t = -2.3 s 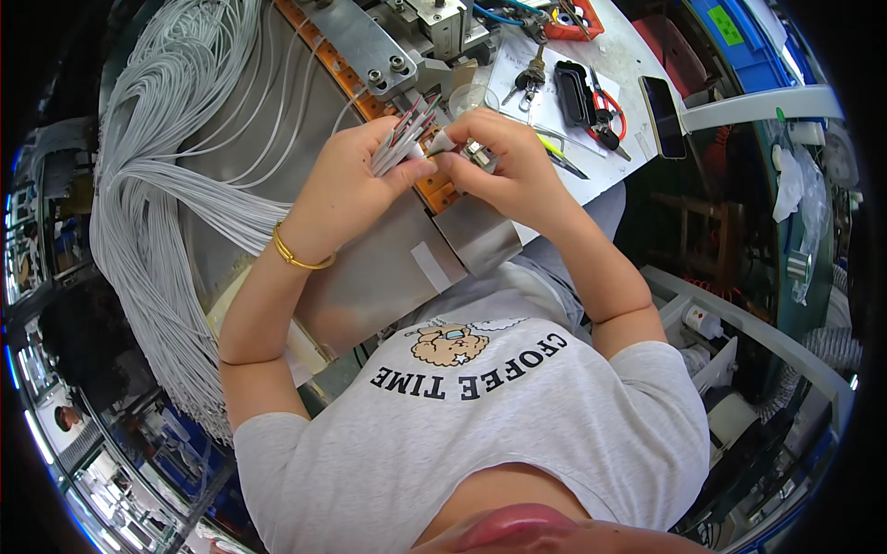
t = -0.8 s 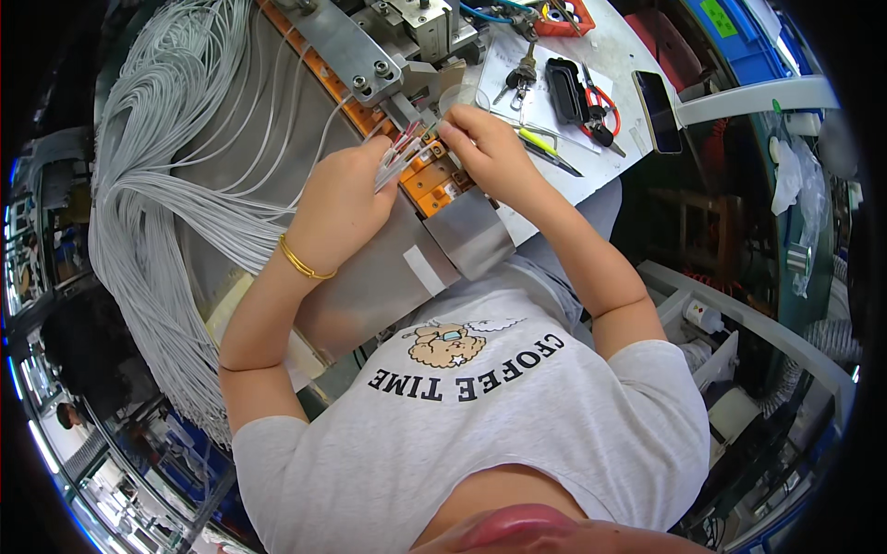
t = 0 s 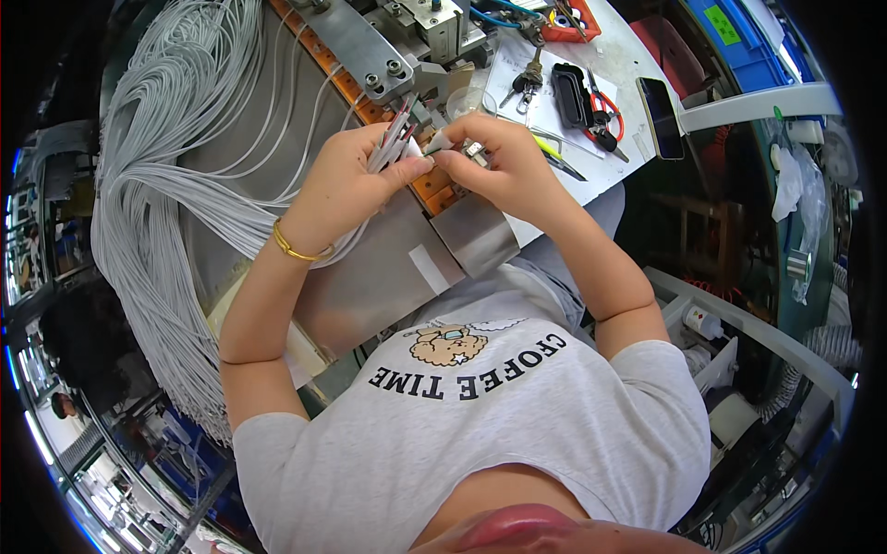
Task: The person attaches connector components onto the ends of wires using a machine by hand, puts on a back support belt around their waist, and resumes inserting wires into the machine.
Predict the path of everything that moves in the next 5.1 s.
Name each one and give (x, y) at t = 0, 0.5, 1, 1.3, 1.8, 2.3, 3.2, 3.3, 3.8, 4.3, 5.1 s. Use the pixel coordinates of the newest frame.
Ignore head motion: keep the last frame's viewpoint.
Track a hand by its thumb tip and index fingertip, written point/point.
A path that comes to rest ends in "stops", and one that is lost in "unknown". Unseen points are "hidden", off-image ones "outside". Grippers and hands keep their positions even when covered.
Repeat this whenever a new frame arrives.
white wire: hidden hidden (425, 155) (433, 151) (348, 112) (348, 112) (348, 112) (348, 112) (348, 112) (348, 112) hidden
white wire: hidden hidden hidden hidden hidden hidden (426, 152) (426, 152) (348, 112) stops
left hand: (428, 162)/(413, 166) (419, 150)/(420, 165) (408, 148)/(407, 159) (418, 159)/(413, 165) (431, 168)/(424, 171) (422, 152)/(411, 164) (405, 171)/(398, 158) (403, 166)/(394, 152) (420, 176)/(408, 177) (425, 160)/(423, 162) (405, 174)/(399, 161)
right hand: (444, 158)/(448, 153) (439, 147)/(445, 140) (449, 126)/(460, 135) (458, 126)/(468, 133) (443, 161)/(447, 149) (445, 152)/(447, 142) (453, 129)/(458, 141) (452, 133)/(457, 141) (434, 164)/(435, 151) (440, 162)/(440, 154) (449, 133)/(459, 134)

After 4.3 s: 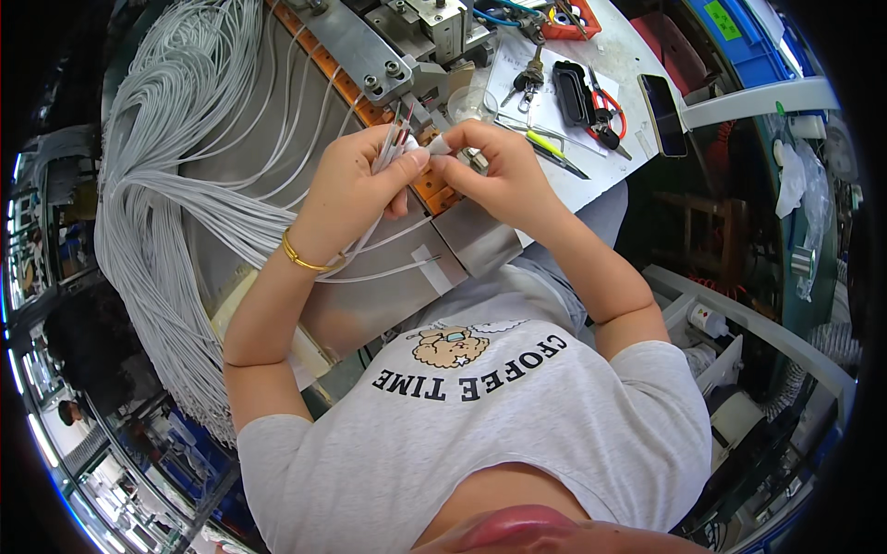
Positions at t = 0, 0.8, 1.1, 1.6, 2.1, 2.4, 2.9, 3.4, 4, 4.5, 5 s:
white wire: hidden (425, 157) (428, 152) (427, 153) (349, 114) (349, 114) (349, 114) (349, 114) (349, 114) hidden hidden
white wire: hidden hidden hidden hidden hidden hidden hidden (425, 156) (434, 151) (350, 112) (350, 112)
left hand: (425, 160)/(424, 162) (406, 175)/(400, 162) (402, 161)/(397, 149) (404, 165)/(392, 157) (427, 168)/(412, 169) (435, 159)/(425, 166) (426, 154)/(426, 158) (405, 176)/(398, 165) (412, 158)/(394, 160) (429, 163)/(411, 171) (431, 162)/(420, 168)
right hand: (441, 162)/(441, 154) (450, 133)/(459, 134) (455, 128)/(460, 143) (451, 132)/(458, 144) (438, 159)/(441, 147) (441, 154)/(438, 159) (441, 150)/(444, 149) (449, 130)/(464, 136) (456, 126)/(471, 136) (440, 157)/(438, 141) (441, 164)/(440, 154)

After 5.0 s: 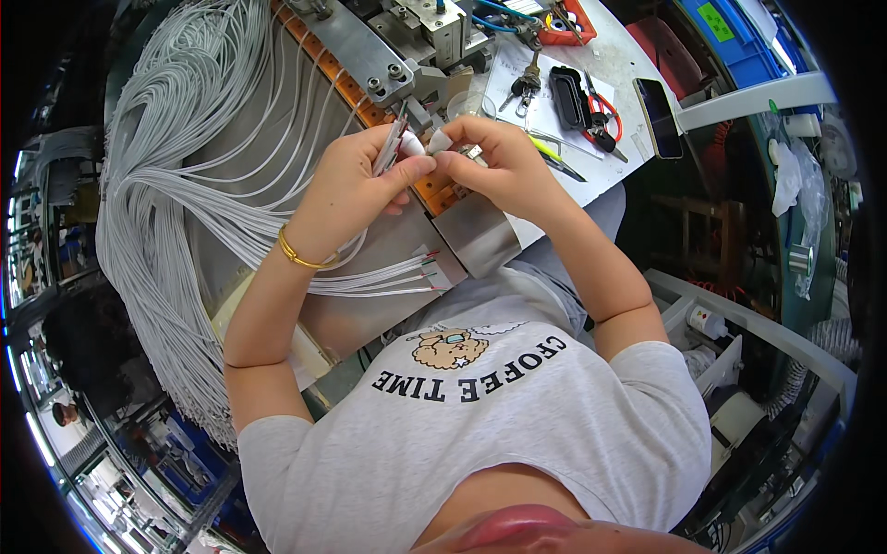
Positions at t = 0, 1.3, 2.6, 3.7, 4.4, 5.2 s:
white wire: hidden (420, 164) (350, 116) hidden hidden hidden
white wire: hidden hidden hidden (426, 157) (394, 140) (349, 118)
left hand: (430, 163)/(420, 170) (403, 159)/(394, 160) (431, 165)/(426, 175) (408, 171)/(401, 166) (434, 171)/(422, 178) (425, 155)/(424, 163)
right hand: (440, 166)/(439, 156) (456, 132)/(468, 139) (450, 171)/(448, 152) (453, 132)/(459, 140) (448, 154)/(449, 143) (441, 149)/(444, 143)

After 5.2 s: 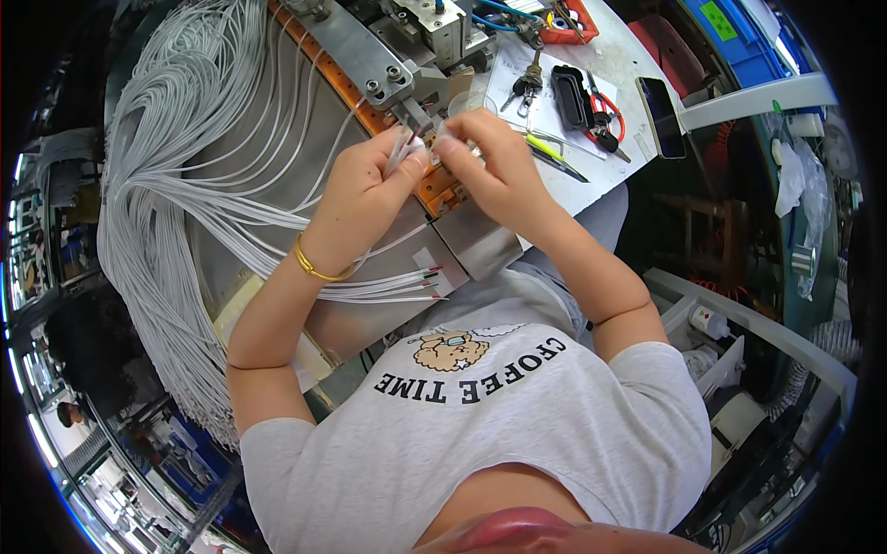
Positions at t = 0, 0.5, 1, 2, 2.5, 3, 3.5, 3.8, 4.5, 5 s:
bunch of white wires: (398, 150) (393, 166) (395, 168) (395, 158) (395, 151) (385, 153) (381, 147) (391, 158) (394, 155) (399, 162)
white wire: hidden (426, 158) (428, 157) (348, 118) (348, 118) (348, 118) (348, 118) (348, 118) hidden hidden
white wire: hidden hidden hidden hidden hidden (426, 160) (420, 166) (430, 156) (350, 124) (350, 124)
left hand: (425, 158)/(424, 165) (408, 176)/(394, 172) (405, 177)/(393, 173) (432, 164)/(422, 167) (424, 153)/(417, 166) (409, 150)/(392, 164) (408, 151)/(386, 161) (418, 166)/(406, 170) (431, 172)/(416, 175) (435, 164)/(421, 169)
right hand: (441, 152)/(444, 145) (458, 139)/(463, 139) (458, 136)/(462, 143) (441, 161)/(438, 157) (436, 155)/(435, 154) (445, 143)/(450, 147) (449, 132)/(457, 139) (450, 128)/(457, 141) (442, 164)/(442, 156) (443, 150)/(449, 144)

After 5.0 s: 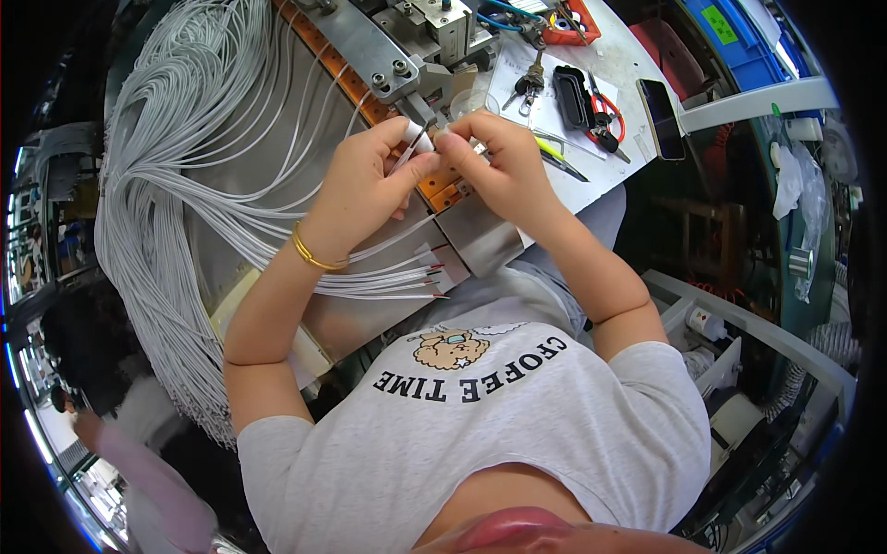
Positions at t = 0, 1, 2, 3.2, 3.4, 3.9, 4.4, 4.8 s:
bunch of white wires: (403, 157) (401, 198) hidden hidden hidden hidden hidden hidden
white wire: hidden hidden hidden hidden (422, 163) (436, 151) hidden hidden
left hand: (439, 159)/(424, 164) (390, 217)/(373, 212) (438, 166)/(429, 167) (428, 152)/(423, 164) (405, 140)/(388, 148) (426, 159)/(410, 154) (427, 164)/(421, 163) (426, 156)/(423, 166)
right hand: (447, 145)/(453, 140) (471, 120)/(479, 135) (442, 154)/(438, 158) (437, 142)/(443, 142) (460, 129)/(468, 136) (461, 131)/(470, 140) (448, 160)/(451, 148) (448, 143)/(450, 136)

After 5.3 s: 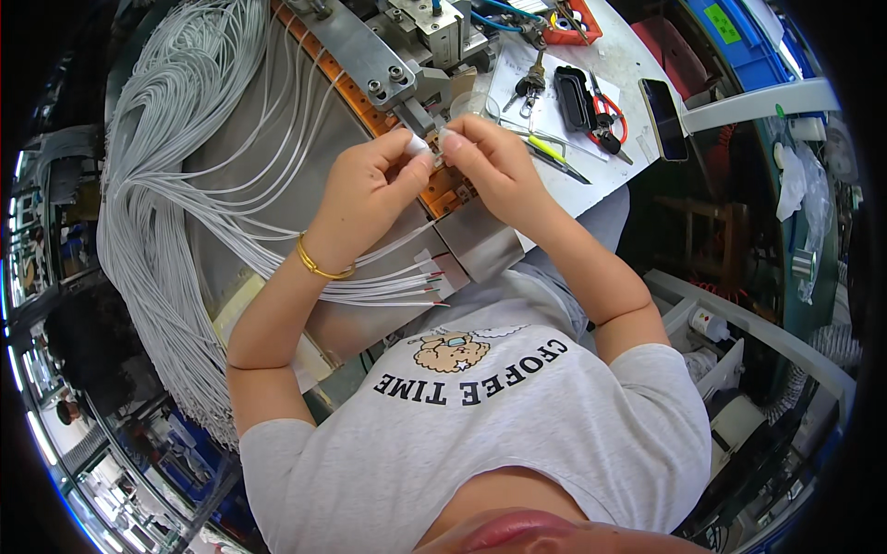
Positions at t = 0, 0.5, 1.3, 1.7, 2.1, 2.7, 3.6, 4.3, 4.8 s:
white wire: hidden (429, 158) (432, 156) (428, 159) (427, 162) (429, 158) (351, 118) stops
white wire: hidden hidden hidden hidden hidden hidden hidden (400, 209) (439, 153)
left hand: (428, 163)/(428, 167) (419, 178)/(403, 174) (413, 171)/(408, 169) (403, 177)/(396, 176) (405, 172)/(396, 168) (410, 172)/(398, 172) (432, 172)/(427, 182) (426, 162)/(423, 176) (426, 169)/(415, 173)
right hand: (442, 146)/(448, 156) (451, 130)/(462, 143) (454, 127)/(466, 142) (453, 130)/(467, 137) (453, 131)/(464, 143) (452, 129)/(465, 144) (446, 173)/(444, 156) (446, 172)/(447, 166) (466, 127)/(472, 139)

